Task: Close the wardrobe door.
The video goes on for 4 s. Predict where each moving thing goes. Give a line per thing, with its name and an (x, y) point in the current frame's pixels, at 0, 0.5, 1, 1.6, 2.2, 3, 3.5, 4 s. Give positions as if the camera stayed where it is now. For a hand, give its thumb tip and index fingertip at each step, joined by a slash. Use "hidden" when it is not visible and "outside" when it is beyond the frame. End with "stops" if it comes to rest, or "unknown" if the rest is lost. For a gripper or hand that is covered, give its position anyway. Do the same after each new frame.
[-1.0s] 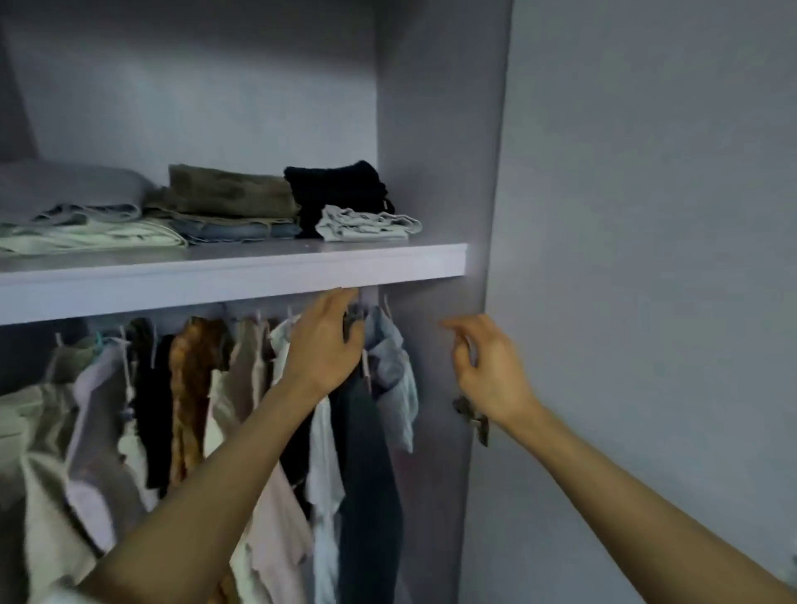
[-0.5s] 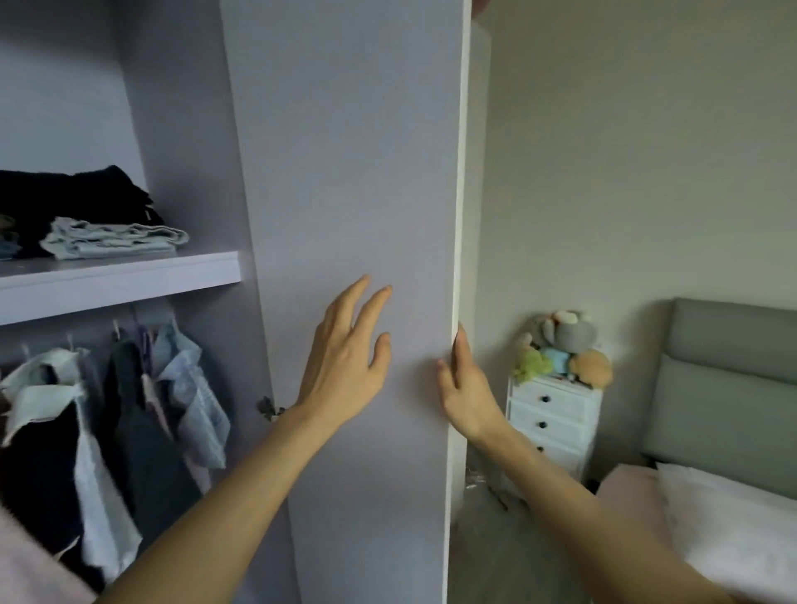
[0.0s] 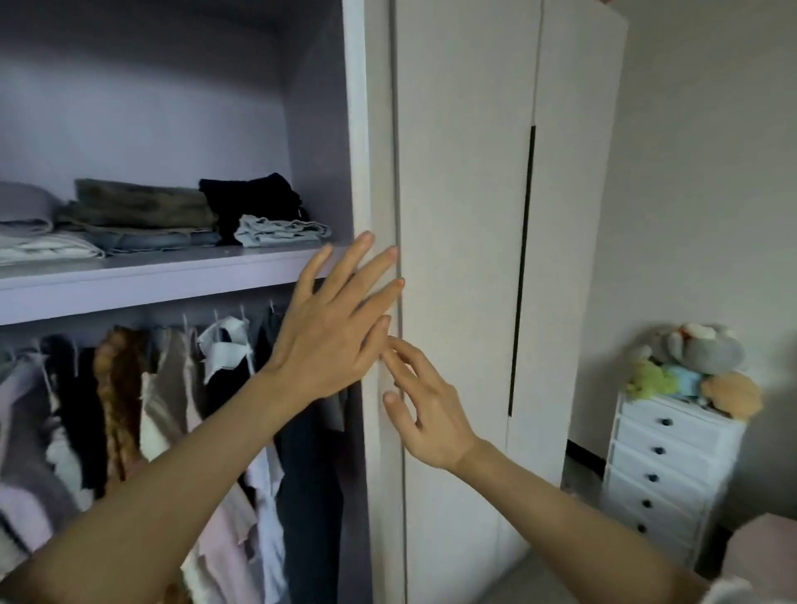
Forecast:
plain light wood-grain wardrobe door: (377, 299) (288, 254) (300, 366) stops
left hand: (383, 309)/(395, 278) (199, 304)/(197, 252) (145, 336)/(150, 317) outside unknown
right hand: (384, 383)/(382, 335) (234, 359)/(216, 316) (227, 389)/(211, 376) outside unknown

